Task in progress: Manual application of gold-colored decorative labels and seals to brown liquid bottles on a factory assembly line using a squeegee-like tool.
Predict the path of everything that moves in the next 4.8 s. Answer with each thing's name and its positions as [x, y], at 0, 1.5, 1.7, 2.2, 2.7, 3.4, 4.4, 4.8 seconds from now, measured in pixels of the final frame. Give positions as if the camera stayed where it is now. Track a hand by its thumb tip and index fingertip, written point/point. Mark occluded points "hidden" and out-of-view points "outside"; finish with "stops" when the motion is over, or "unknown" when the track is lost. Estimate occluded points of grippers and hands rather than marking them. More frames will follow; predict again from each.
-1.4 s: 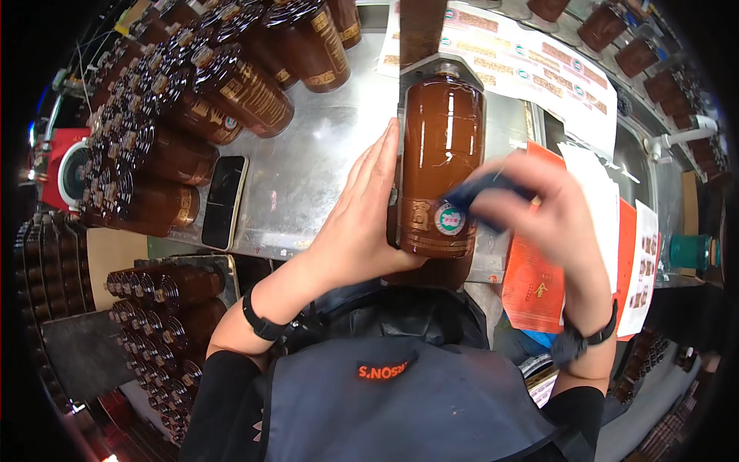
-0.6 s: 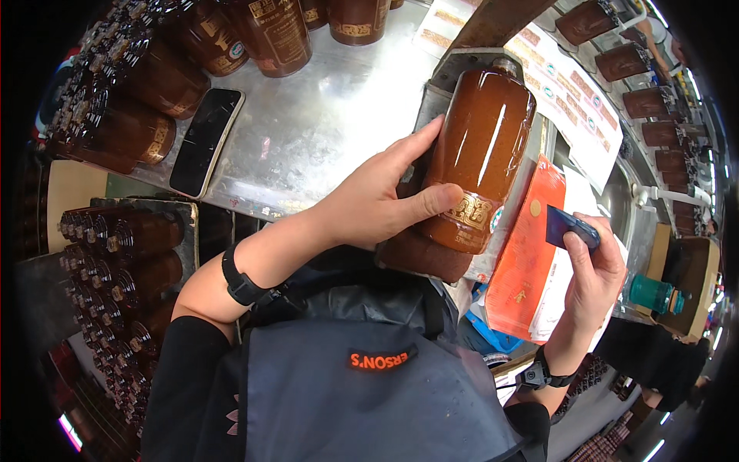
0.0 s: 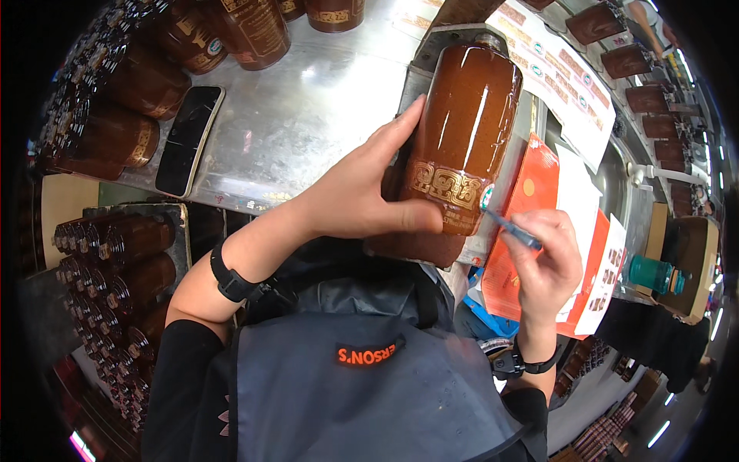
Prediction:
blue squeegee: [513, 230] [530, 241] [531, 240] [532, 237] [525, 235] [510, 196] [558, 199] [525, 241]
left hand: [436, 216]/[419, 102] [459, 183]/[424, 97] [458, 189]/[423, 97] [456, 181]/[424, 97] [447, 175]/[428, 96] [461, 248]/[436, 94] [419, 244]/[428, 118] [447, 212]/[426, 90]
right hand: [501, 243]/[515, 217] [520, 250]/[532, 228] [522, 249]/[534, 227] [521, 247]/[532, 225] [523, 239]/[532, 212] [521, 186]/[524, 162] [545, 209]/[561, 187] [520, 245]/[541, 213]

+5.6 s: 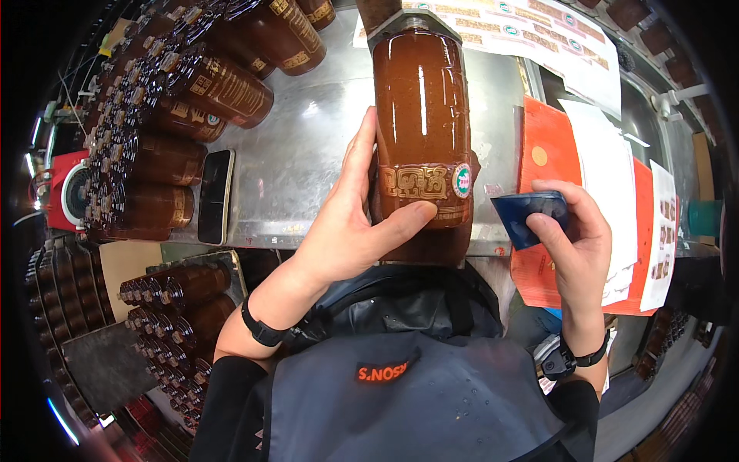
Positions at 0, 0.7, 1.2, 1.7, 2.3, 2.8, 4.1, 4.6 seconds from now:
blue squeegee: [528, 217] [559, 221] [561, 223] [469, 259] [464, 253] [501, 270] [520, 225] [480, 224]
left hand: [425, 208]/[374, 119] [374, 402]/[383, 141] [349, 322]/[397, 135] [373, 222]/[400, 175] [391, 221]/[430, 204] [416, 224]/[433, 213] [402, 241]/[420, 205] [418, 241]/[414, 149]
right hand: [531, 220]/[535, 186] [573, 201]/[555, 189] [577, 204]/[561, 185] [479, 294]/[451, 271] [469, 283]/[443, 263] [501, 291]/[487, 269] [505, 233]/[523, 208] [492, 255]/[470, 225]

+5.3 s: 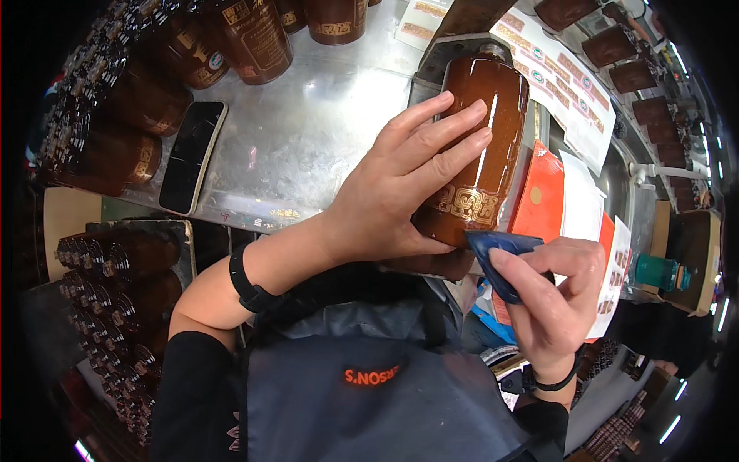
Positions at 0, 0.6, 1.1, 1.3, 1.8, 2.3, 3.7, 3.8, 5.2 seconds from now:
blue squeegee: [500, 259] [500, 262] [520, 224] [545, 200] [506, 186] [499, 218] [506, 268] [501, 267] [519, 171]
left hand: [460, 239]/[494, 138] [465, 243]/[490, 141] [465, 242]/[482, 132] [464, 240]/[450, 101] [464, 242]/[448, 103] [458, 239]/[445, 102] [444, 239]/[442, 105] [444, 238]/[443, 105] [450, 236]/[441, 108]
right hand: [501, 297]/[495, 258] [500, 297]/[486, 258] [519, 208]/[524, 178] [535, 188]/[532, 159] [506, 198]/[495, 173] [517, 252]/[492, 215] [511, 295]/[505, 262] [511, 293]/[503, 262] [514, 174]/[512, 152]

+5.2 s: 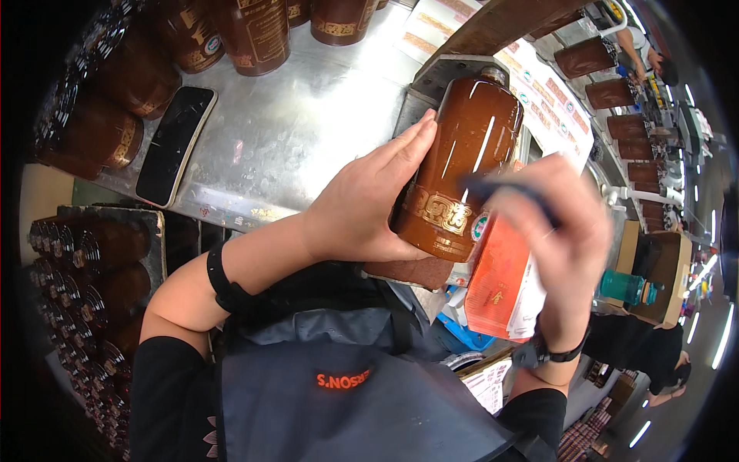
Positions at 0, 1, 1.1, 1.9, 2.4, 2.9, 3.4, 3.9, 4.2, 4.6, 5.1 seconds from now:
blue squeegee: [508, 192] [553, 191] [545, 193] [515, 208] [495, 221] [483, 245] [468, 254] [480, 228] [484, 217] [550, 180] [481, 257]
left hand: [431, 246]/[438, 122] [436, 243]/[453, 127] [435, 242]/[451, 124] [437, 246]/[444, 119] [446, 252]/[455, 128] [441, 255]/[439, 123] [445, 254]/[449, 129] [449, 253]/[452, 136] [445, 247]/[449, 134] [437, 246]/[450, 133] [427, 251]/[434, 125]
right hand: [504, 194]/[504, 173] [529, 204]/[535, 182] [521, 214]/[527, 190] [500, 226]/[507, 202] [499, 226]/[500, 197] [484, 281]/[473, 242] [479, 286]/[462, 241] [491, 269]/[473, 222] [499, 245]/[484, 201] [533, 192]/[540, 169] [497, 279]/[490, 244]

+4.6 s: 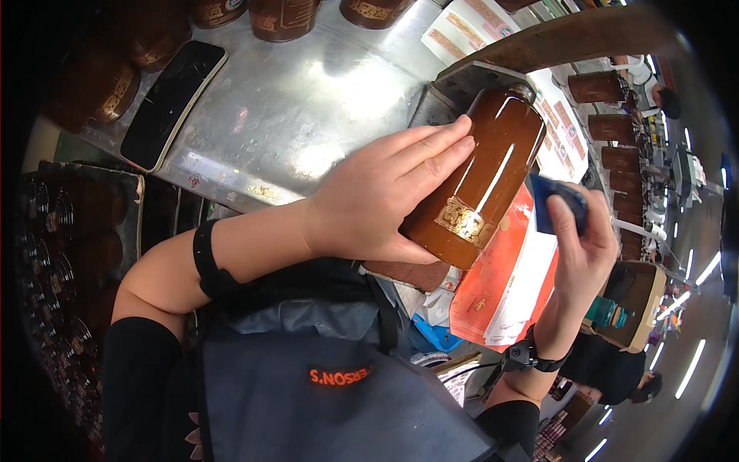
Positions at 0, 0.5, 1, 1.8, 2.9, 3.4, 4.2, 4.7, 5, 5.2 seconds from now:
blue squeegee: [557, 203] [482, 266] [455, 293] [511, 256] [523, 342] [529, 328] [469, 288] [469, 292] [465, 290] [460, 289]
left hand: [438, 248]/[475, 141] [425, 251]/[457, 129] [433, 245]/[477, 134] [425, 247]/[454, 119] [426, 267]/[491, 205] [424, 267]/[464, 236] [432, 271]/[462, 247] [439, 288]/[471, 259] [432, 298]/[464, 270] [431, 291]/[459, 251]
right hand: [539, 211]/[549, 191] [492, 288]/[496, 256] [463, 302]/[470, 265] [492, 261]/[511, 243] [533, 350]/[513, 325] [547, 335]/[520, 312] [481, 272]/[480, 264] [478, 271]/[479, 263] [473, 271]/[474, 262] [468, 271]/[469, 262]

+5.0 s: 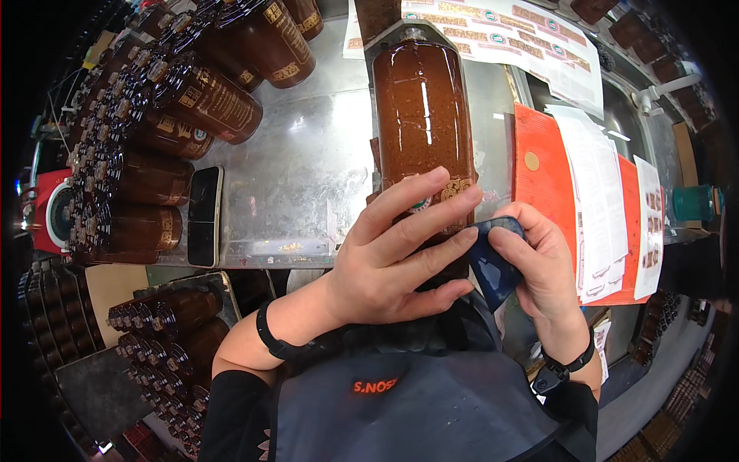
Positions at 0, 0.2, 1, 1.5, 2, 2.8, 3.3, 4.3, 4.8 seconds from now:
blue squeegee: [494, 259] [491, 259] [539, 233] [507, 216] [552, 206] [473, 262] [495, 236] [550, 232] [548, 233]
left hand: [456, 281]/[470, 239] [444, 275]/[450, 223] [436, 276]/[443, 211] [430, 258]/[439, 205] [435, 280]/[445, 241] [440, 229]/[401, 108] [439, 227]/[399, 113] [424, 222]/[379, 106] [436, 226]/[382, 109]
right hand: [493, 234]/[493, 224] [490, 236]/[490, 226] [531, 224]/[537, 202] [507, 223]/[507, 196] [538, 221]/[548, 194] [488, 289]/[466, 265] [514, 270]/[489, 251] [543, 242]/[556, 217] [540, 240]/[553, 214]

